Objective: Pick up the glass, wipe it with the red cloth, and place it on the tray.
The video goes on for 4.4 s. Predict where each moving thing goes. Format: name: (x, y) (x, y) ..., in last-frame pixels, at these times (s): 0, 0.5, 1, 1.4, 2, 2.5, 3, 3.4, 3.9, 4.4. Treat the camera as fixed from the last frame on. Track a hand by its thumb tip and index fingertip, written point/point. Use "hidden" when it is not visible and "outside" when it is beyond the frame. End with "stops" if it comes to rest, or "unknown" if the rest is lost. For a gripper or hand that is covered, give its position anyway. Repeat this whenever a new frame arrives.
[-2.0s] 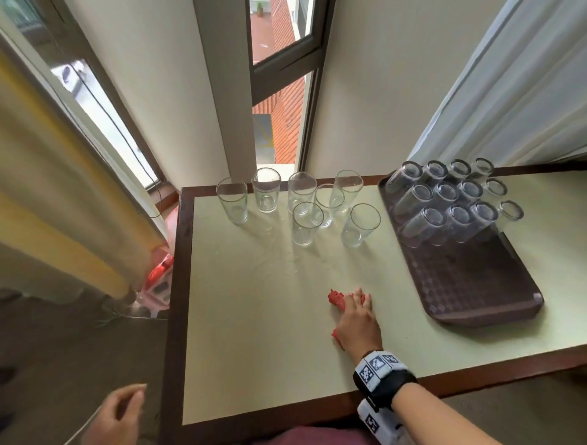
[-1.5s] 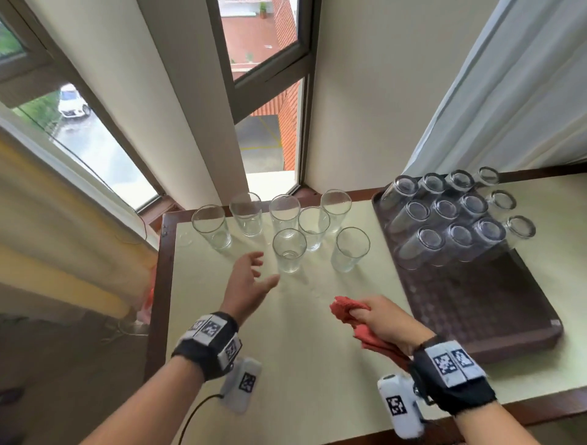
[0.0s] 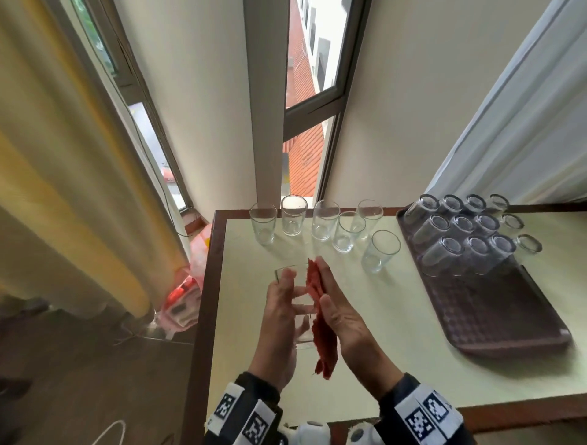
red cloth: (321, 323) (365, 298) (382, 276) (377, 296) (368, 298) (371, 303) (370, 295) (379, 288) (379, 284) (376, 278)
clear drinking glass: (296, 305) (352, 299) (370, 288) (349, 285) (343, 284) (347, 284) (342, 282) (361, 290) (359, 283) (358, 279)
left hand: (291, 268)/(304, 271) (352, 263)/(353, 263) (354, 254)/(357, 249) (332, 241)/(338, 241) (332, 243)/(339, 249) (328, 245)/(335, 244) (320, 246)/(332, 244) (362, 252)/(354, 250) (361, 248)/(344, 241) (360, 237)/(335, 233)
right hand: (324, 299)/(319, 258) (374, 263)/(340, 259) (382, 259)/(374, 227) (372, 289)/(371, 234) (374, 283)/(363, 238) (369, 311)/(360, 246) (362, 315)/(362, 248) (373, 264)/(368, 228) (375, 248)/(367, 220) (371, 248)/(363, 210)

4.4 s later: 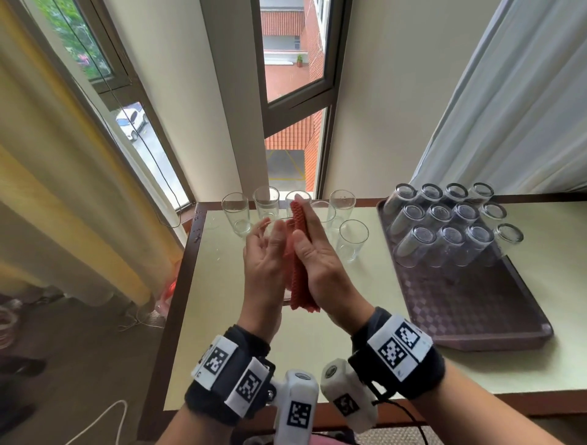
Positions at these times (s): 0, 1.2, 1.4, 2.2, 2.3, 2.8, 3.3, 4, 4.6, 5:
red cloth: (299, 260) (290, 262) (297, 258) (303, 269) (305, 266) (302, 263) (302, 272) (319, 294) (336, 324) (337, 325)
clear drinking glass: (287, 261) (274, 262) (284, 264) (287, 273) (292, 272) (290, 272) (290, 276) (284, 285) (235, 292) (230, 291)
left hand: (281, 219)/(274, 217) (260, 229)/(261, 220) (283, 225)/(267, 217) (276, 238)/(286, 235) (293, 229)/(280, 228) (287, 226)/(290, 229) (288, 232)/(283, 232) (291, 254)/(287, 250) (234, 258)/(241, 253) (236, 264)/(231, 246)
right hand: (290, 229)/(292, 194) (280, 238)/(285, 197) (286, 222)/(291, 193) (297, 238)/(300, 207) (299, 230)/(300, 204) (300, 227)/(293, 209) (296, 239)/(297, 215) (321, 265)/(312, 256) (297, 336)/(302, 309) (297, 328)/(302, 306)

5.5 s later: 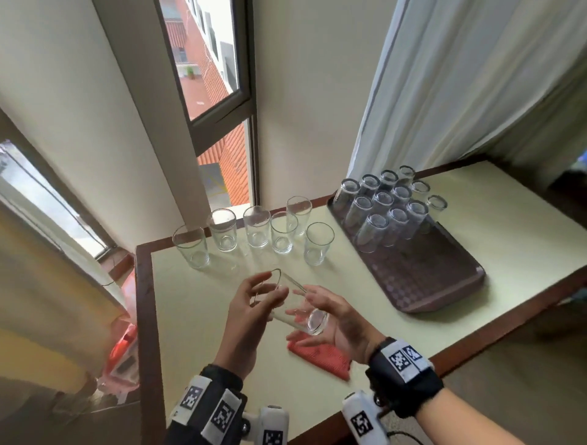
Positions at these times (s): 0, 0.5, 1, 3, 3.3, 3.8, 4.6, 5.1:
red cloth: (321, 354) (321, 354) (321, 354) hidden (340, 322) (374, 274) (367, 267) (304, 303)
clear drinking glass: (291, 304) hidden hidden (387, 252) stops
clear drinking glass: (317, 243) (317, 243) (317, 243) (317, 243) (317, 243) (317, 243) (341, 267) (279, 297)

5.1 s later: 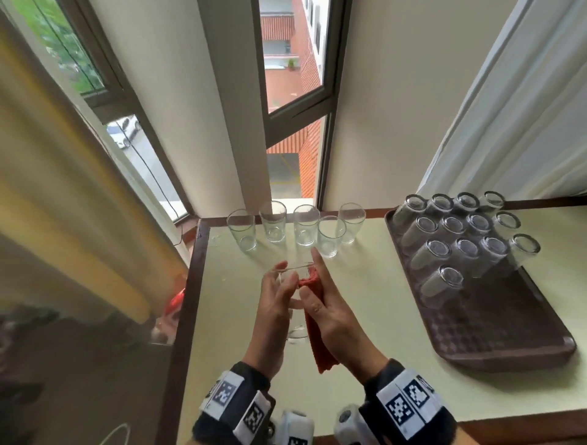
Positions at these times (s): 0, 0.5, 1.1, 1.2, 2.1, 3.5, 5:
red cloth: (316, 317) (284, 335) (321, 322) (327, 315) (333, 304) (333, 319) (327, 321)
clear drinking glass: (297, 302) (270, 311) (308, 304) (317, 302) (322, 284) (317, 305) (314, 317)
left hand: (296, 276)/(293, 261) (256, 275)/(269, 269) (301, 273)/(299, 259) (314, 266)/(309, 257) (316, 251)/(316, 239) (318, 275)/(307, 254) (306, 275)/(297, 249)
right hand: (301, 286)/(312, 244) (269, 299)/(287, 254) (314, 282)/(324, 244) (325, 266)/(330, 236) (326, 260)/(338, 225) (323, 272)/(327, 239) (317, 270)/(324, 237)

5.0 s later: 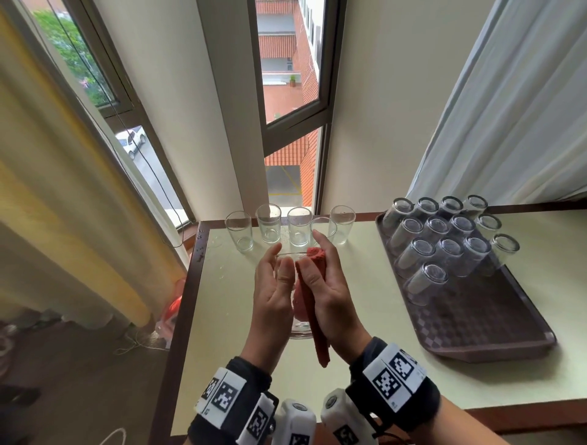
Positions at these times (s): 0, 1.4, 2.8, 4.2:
red cloth: (310, 301) (313, 281) (319, 271) (329, 293)
clear drinking glass: (298, 295) (303, 278) (306, 274) (313, 295)
left hand: (290, 257)/(285, 239) (293, 239)/(294, 230) (302, 235)/(294, 223) (325, 263)/(301, 240)
right hand: (300, 254)/(310, 229) (315, 230)/(318, 216) (317, 221)/(312, 207) (338, 239)/(320, 233)

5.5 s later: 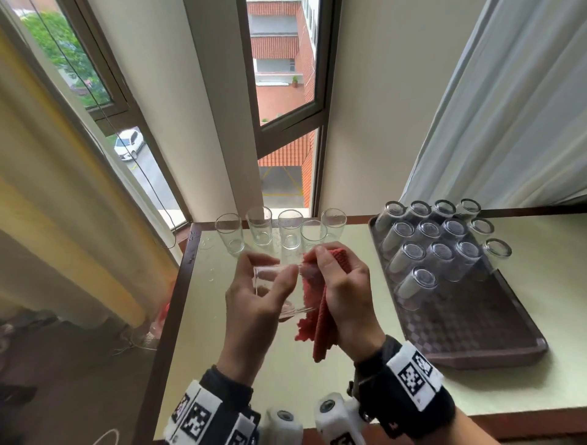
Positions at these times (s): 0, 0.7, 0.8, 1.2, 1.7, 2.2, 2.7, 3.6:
red cloth: (322, 304) (323, 292) (320, 294) (316, 309) (317, 303) (304, 298) (289, 285) (280, 286)
clear drinking glass: (285, 290) (281, 280) (283, 279) (288, 277) (267, 281) (274, 295) (258, 294) (243, 309)
left hand: (298, 271)/(282, 267) (295, 253)/(279, 251) (306, 257)/(278, 247) (324, 293)/(280, 236) (300, 288)/(253, 256) (309, 321)/(293, 271) (293, 305)/(275, 261) (277, 303)/(262, 270)
right hand: (318, 248)/(308, 260) (313, 244)/(305, 244) (314, 240)/(309, 243) (315, 258)/(305, 262) (316, 280)/(311, 261) (279, 274)/(273, 252) (259, 266)/(259, 238) (256, 277)/(250, 246)

